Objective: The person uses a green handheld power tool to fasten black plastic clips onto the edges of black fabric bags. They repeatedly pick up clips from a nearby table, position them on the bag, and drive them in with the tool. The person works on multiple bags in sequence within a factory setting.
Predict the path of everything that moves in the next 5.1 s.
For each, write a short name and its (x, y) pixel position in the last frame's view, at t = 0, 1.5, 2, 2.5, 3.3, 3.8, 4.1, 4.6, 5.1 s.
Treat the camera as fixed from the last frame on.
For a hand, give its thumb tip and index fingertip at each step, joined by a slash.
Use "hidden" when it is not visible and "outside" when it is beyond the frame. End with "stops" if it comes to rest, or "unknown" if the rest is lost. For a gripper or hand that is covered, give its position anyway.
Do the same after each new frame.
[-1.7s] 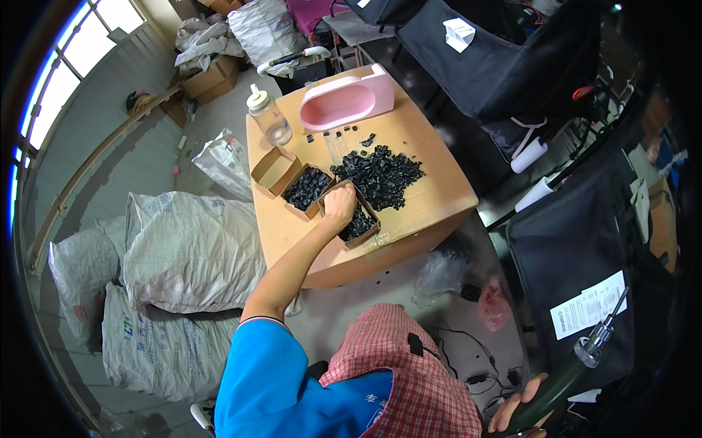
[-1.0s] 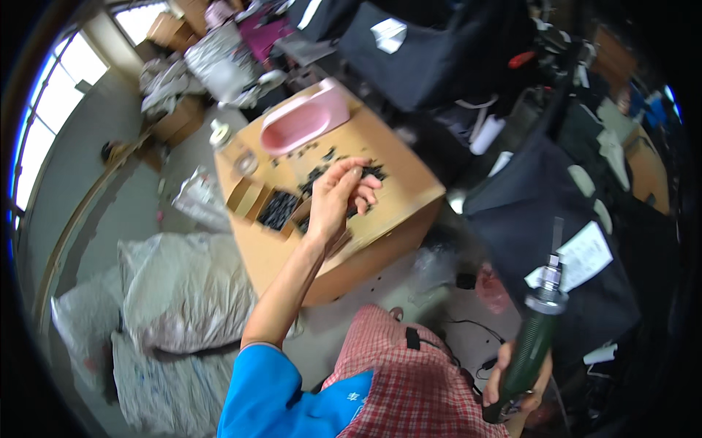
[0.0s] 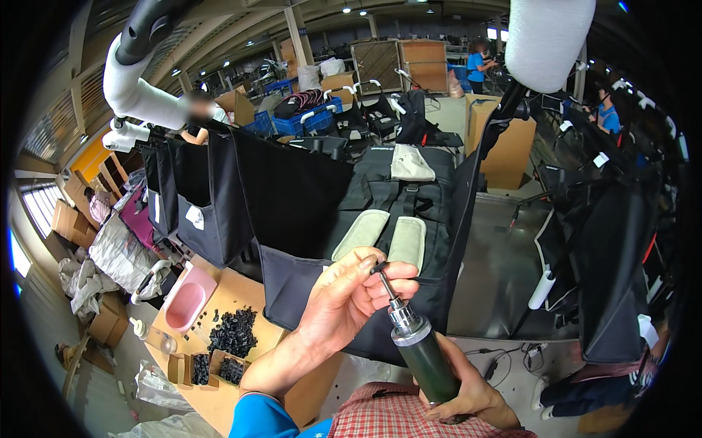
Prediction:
green electric screwdriver: (426, 359) (507, 137) (515, 129) (515, 132) (515, 120) (518, 257) (505, 260) (505, 255) (495, 253)
small black fastener: (377, 266) (521, 54) hidden hidden hidden (508, 160) (482, 167) (482, 158) hidden
left hand: (366, 258)/(381, 260) (475, 160)/(473, 148) (481, 154)/(475, 150) (478, 159)/(473, 157) (467, 185)/(457, 118) (473, 150)/(480, 133) stops
right hand: (426, 420)/(425, 337) (475, 171)/(490, 148) (503, 154)/(502, 140) (502, 162)/(503, 149) (482, 155)/(499, 128) (497, 311)/(533, 225) (486, 317)/(518, 229) (522, 300)/(503, 221) (495, 289)/(493, 226)

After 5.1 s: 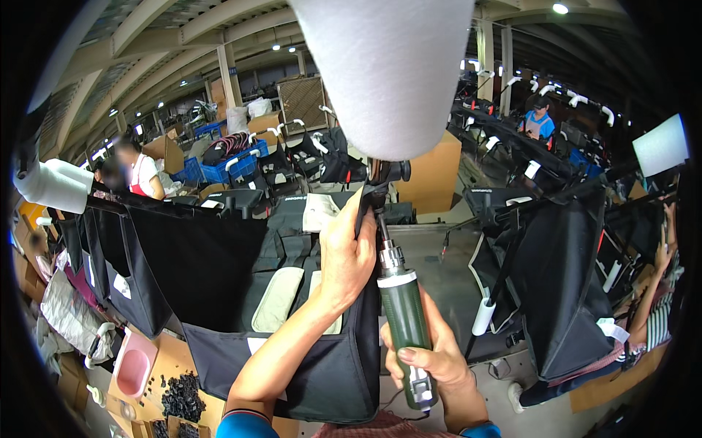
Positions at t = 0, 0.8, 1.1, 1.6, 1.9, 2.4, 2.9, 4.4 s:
green electric screwdriver: (404, 318) hidden hidden (252, 286) (411, 406) (461, 432) outside (244, 420)
black fabric stroller: (280, 290) (284, 281) (234, 278) (167, 249) (169, 262) (173, 288) stops
black fabric stroller: (559, 274) (559, 274) (559, 274) (559, 274) (559, 274) (558, 276) (405, 303) (274, 327)
left hand: (365, 210)/(373, 189) (401, 212)/(394, 180) (312, 208)/(304, 190) (165, 202)/(170, 202) unknown
right hand: (403, 360)/(402, 285) (387, 265)/(395, 245) (334, 261)/(345, 239) (243, 284)/(252, 269) (415, 386)/(405, 388) (467, 433)/(458, 437) (439, 435)/(436, 431) (244, 427)/(249, 419)

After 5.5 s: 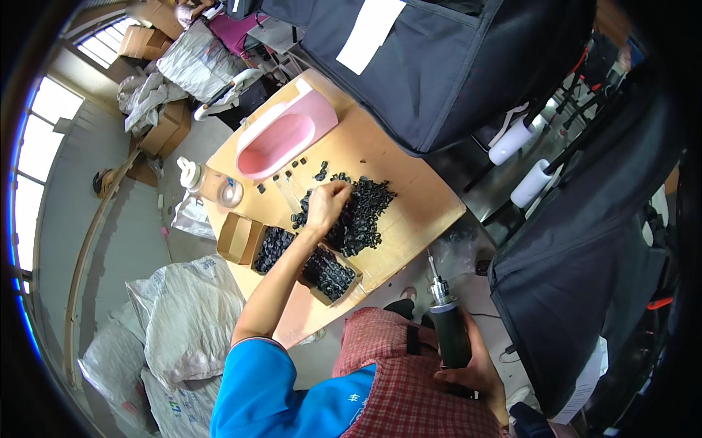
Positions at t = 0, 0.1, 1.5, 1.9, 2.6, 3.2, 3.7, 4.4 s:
green electric screwdriver: (451, 332) (445, 334) (477, 400) (552, 424) hidden hidden hidden hidden
black fabric stroller: (592, 263) (592, 263) (592, 263) (592, 263) (592, 263) (592, 263) (666, 199) (659, 196)
small black fastener: hidden hidden (484, 360) (597, 372) hidden hidden hidden hidden
left hand: (349, 189)/(350, 187) (356, 185)/(351, 180) (484, 347)/(495, 350) (650, 265)/(654, 216) (642, 309)/(651, 299) unknown
right hand: (436, 379)/(455, 311) (429, 379)/(448, 314) (442, 434)/(499, 375) outside/(571, 405) unknown

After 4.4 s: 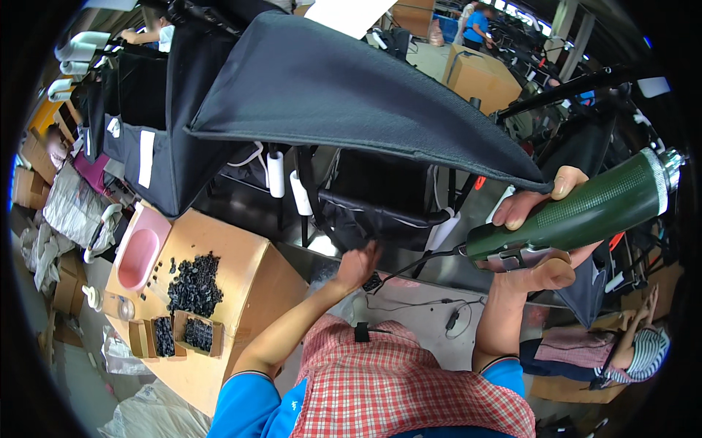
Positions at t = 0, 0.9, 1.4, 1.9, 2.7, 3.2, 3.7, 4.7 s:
green electric screwdriver: (587, 214) (579, 200) (592, 207) (590, 205) (587, 204) (555, 240) (483, 230) (595, 269)
black fabric stroller: (356, 115) (374, 111) (377, 109) (375, 111) (377, 114) (367, 144) (325, 165) (351, 189)
small black fastener: hidden hidden hidden hidden hidden (664, 187) (547, 205) (666, 188)
left hand: (377, 254)/(375, 248) (382, 244)/(389, 224) (403, 175)/(404, 158) (423, 170)/(416, 166) (436, 175)/(434, 165) (428, 183)/(422, 160) (371, 228)/(373, 211) (521, 291)/(547, 261)
right hand: (535, 279)/(564, 183) (569, 309)/(575, 199) (564, 309)/(575, 188) (582, 314)/(578, 164) (567, 292)/(574, 178) (499, 295)/(520, 218) (458, 236)/(482, 228) (576, 309)/(579, 244)

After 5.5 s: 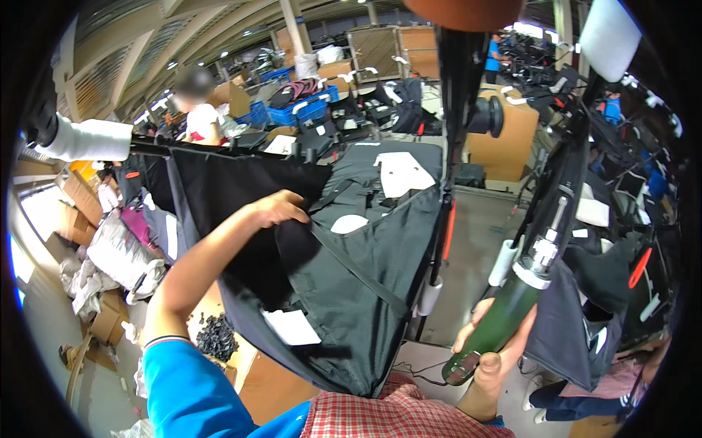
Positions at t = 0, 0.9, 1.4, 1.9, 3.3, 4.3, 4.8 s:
green electric screwdriver: (505, 312) (524, 322) (509, 211) (491, 215) (469, 314) (440, 325) (409, 350)
black fabric stroller: (329, 252) (327, 250) (334, 245) (334, 254) (338, 242) (341, 236) (342, 258)
small black fastener: (565, 194) (591, 194) (536, 65) hidden (461, 171) hidden hidden
left hand: (306, 223)/(302, 205) (475, 145)/(452, 121) (547, 135)/(523, 164) (463, 173)/(470, 121) (439, 161)/(464, 116) (435, 157)/(445, 124) (290, 247)/(285, 220)
right hand: (486, 363)/(523, 282) (483, 367)/(549, 288) (546, 197)/(515, 165) (553, 220)/(478, 175) (409, 370)/(504, 269) (394, 375)/(456, 273) (459, 418)/(381, 391)

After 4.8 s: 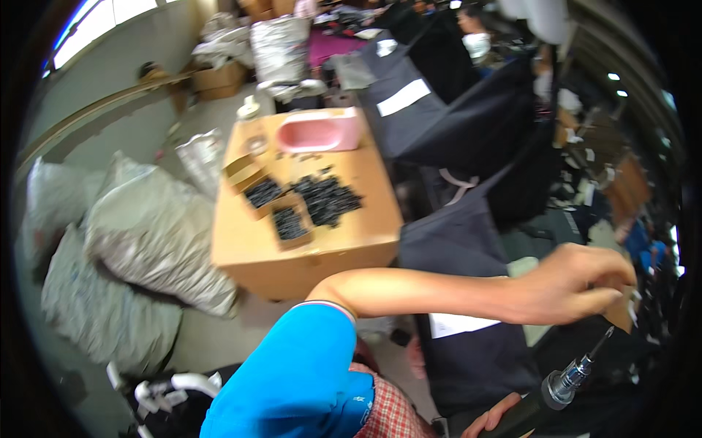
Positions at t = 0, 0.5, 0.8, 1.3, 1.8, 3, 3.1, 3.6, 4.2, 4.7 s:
green electric screwdriver: (532, 411) (499, 385) (494, 379) (481, 388) (471, 401) (626, 369) (632, 359) (639, 359) (641, 356) (640, 350)
black fabric stroller: (510, 285) (510, 285) (510, 285) (510, 285) (510, 285) (510, 261) (508, 252) (509, 259) stops
small black fastener: hidden hidden hidden (311, 191) (532, 298) hidden hidden hidden hidden hidden
left hand: (601, 301)/(613, 282) (271, 211)/(275, 212) (290, 222)/(287, 217) (312, 190)/(308, 190) (524, 294)/(525, 287) (610, 357)/(635, 321) (617, 341)/(634, 315) (629, 342)/(632, 337) (632, 338)/(636, 330) (636, 336)/(652, 324)
right hand: outside/(491, 423) (500, 397)/(475, 393) (481, 400)/(474, 384) (451, 424)/(467, 375) outside/(497, 368) (613, 356)/(637, 376) (620, 345)/(643, 368) unknown

